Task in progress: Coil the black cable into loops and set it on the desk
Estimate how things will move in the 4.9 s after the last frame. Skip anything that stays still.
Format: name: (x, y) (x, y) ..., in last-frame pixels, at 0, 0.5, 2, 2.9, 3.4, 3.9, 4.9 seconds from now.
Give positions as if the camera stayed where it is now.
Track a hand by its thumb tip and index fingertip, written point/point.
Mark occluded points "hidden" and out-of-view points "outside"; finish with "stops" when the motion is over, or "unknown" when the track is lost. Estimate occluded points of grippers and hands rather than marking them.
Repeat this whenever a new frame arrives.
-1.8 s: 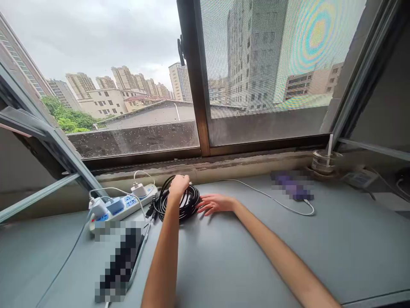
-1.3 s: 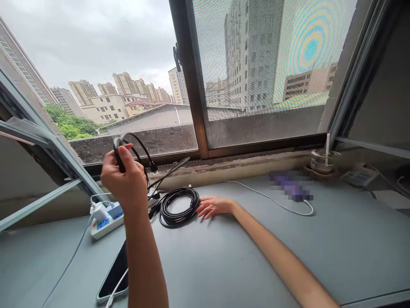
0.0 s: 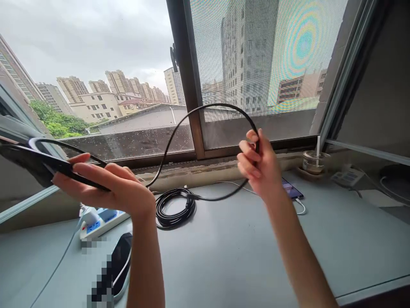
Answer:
black cable: (163, 158) (201, 168) (204, 162) (229, 164) (219, 171) (219, 161) (233, 163)
left hand: (85, 160)/(98, 168) (133, 151)/(140, 153) (189, 149)/(198, 159) (202, 159)/(194, 148) (207, 158)/(202, 143) (202, 154)/(207, 168) (212, 157)/(218, 173)
right hand: (253, 126)/(251, 144) (278, 125)/(271, 123) (192, 181)/(202, 139) (230, 161)/(227, 134) (215, 174)/(209, 141) (241, 146)/(235, 127) (249, 148)/(245, 123)

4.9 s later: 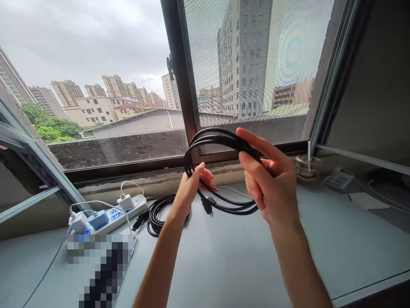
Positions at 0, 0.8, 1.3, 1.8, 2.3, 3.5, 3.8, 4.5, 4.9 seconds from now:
black cable: (225, 169) (223, 170) (222, 170) (234, 160) (216, 155) (201, 166) (201, 167) (203, 172) (210, 180)
left hand: (207, 164)/(212, 179) (221, 176)/(228, 202) (213, 173)/(214, 190) (222, 178)/(220, 213) (219, 171)/(219, 173) (180, 177)/(185, 173) (187, 176)/(182, 172) (176, 153)/(175, 181) (187, 162)/(186, 179)
right hand: (238, 156)/(234, 133) (227, 170)/(225, 148) (225, 160)/(222, 146) (250, 158)/(259, 131) (224, 166)/(225, 145) (213, 159)/(216, 139) (215, 157)/(215, 137) (216, 156)/(217, 137) (222, 154)/(216, 147)

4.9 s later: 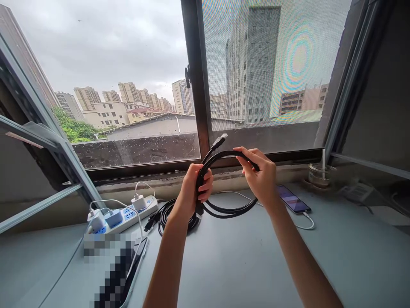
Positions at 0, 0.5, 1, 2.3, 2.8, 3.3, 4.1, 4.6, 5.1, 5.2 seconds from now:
black cable: hidden hidden (237, 181) (227, 198) (231, 206) (236, 193) (236, 186) (231, 210) stops
left hand: (207, 164)/(205, 180) (211, 160)/(213, 174) (213, 161)/(218, 160) (224, 168)/(211, 192) (225, 168)/(219, 191) (219, 172)/(205, 191) (208, 164)/(206, 180) (215, 203)/(211, 200) (190, 189)/(186, 192) (192, 193)/(187, 199)
right hand: (239, 157)/(233, 150) (226, 167)/(224, 158) (229, 163)/(227, 147) (236, 184)/(225, 162) (220, 186)/(224, 177) (237, 163)/(240, 159) (237, 168)/(236, 156) (231, 196)/(233, 197) (236, 188)/(237, 185) (242, 177)/(241, 174)

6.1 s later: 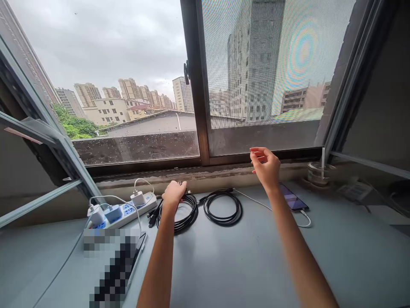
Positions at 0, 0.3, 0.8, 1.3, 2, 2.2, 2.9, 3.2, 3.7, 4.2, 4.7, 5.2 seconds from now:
black cable: (177, 210) (173, 190) (199, 167) (265, 176) (239, 163) (234, 161) (198, 163) (195, 174) (212, 173) (230, 180) (234, 166) (239, 169)
left hand: (185, 185)/(183, 191) (167, 175)/(163, 176) (193, 156)/(183, 159) (246, 172)/(240, 168) (209, 166)/(203, 190) (209, 171)/(206, 192) (155, 155)/(148, 150) (159, 153)/(153, 143) (194, 156)/(195, 150) (227, 179)/(227, 188) (195, 167)/(200, 162) (195, 170)/(189, 146)
right hand: (252, 153)/(250, 150) (250, 151)/(248, 149) (220, 162)/(216, 169) (231, 158)/(223, 162) (215, 183)/(210, 191) (211, 181)/(207, 180) (266, 146)/(260, 141) (242, 158)/(248, 166) (234, 161)/(221, 164) (232, 160)/(228, 158) (240, 158)/(236, 157) (240, 156)/(238, 166)

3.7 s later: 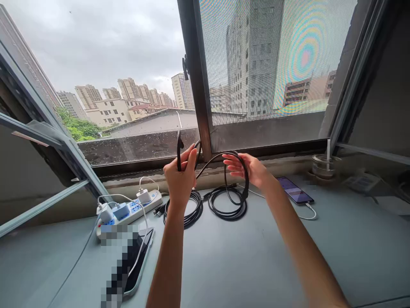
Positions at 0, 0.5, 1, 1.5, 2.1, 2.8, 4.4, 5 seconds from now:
black cable: (215, 167) (232, 173) (232, 160) (236, 164) (228, 173) (230, 180) (235, 168) (222, 164)
left hand: (196, 151)/(196, 146) (229, 173)/(230, 183) (197, 162)/(202, 157) (197, 165)/(191, 142) (218, 157)/(211, 144) (220, 161)/(216, 181) (232, 166)/(235, 175) (205, 156)/(207, 156)
right hand: (236, 155)/(223, 159) (234, 154)/(230, 152) (242, 153)/(238, 151) (242, 150)/(241, 160) (228, 196)/(263, 193) (246, 170)/(232, 151) (241, 179)/(261, 132) (230, 154)/(243, 134)

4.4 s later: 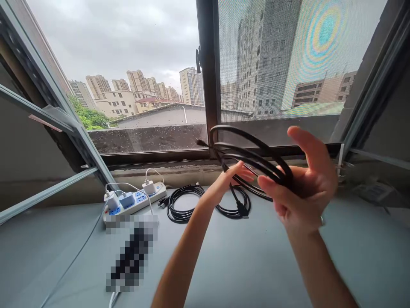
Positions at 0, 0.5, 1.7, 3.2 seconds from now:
black cable: (247, 164) (231, 160) (222, 171) (231, 164)
left hand: (242, 163)/(244, 172) (215, 151)/(216, 151) (216, 156)/(206, 162) (219, 150)/(211, 164)
right hand: (258, 175)/(285, 126) (241, 150)/(255, 130) (245, 143)/(234, 150) (245, 139)/(239, 156)

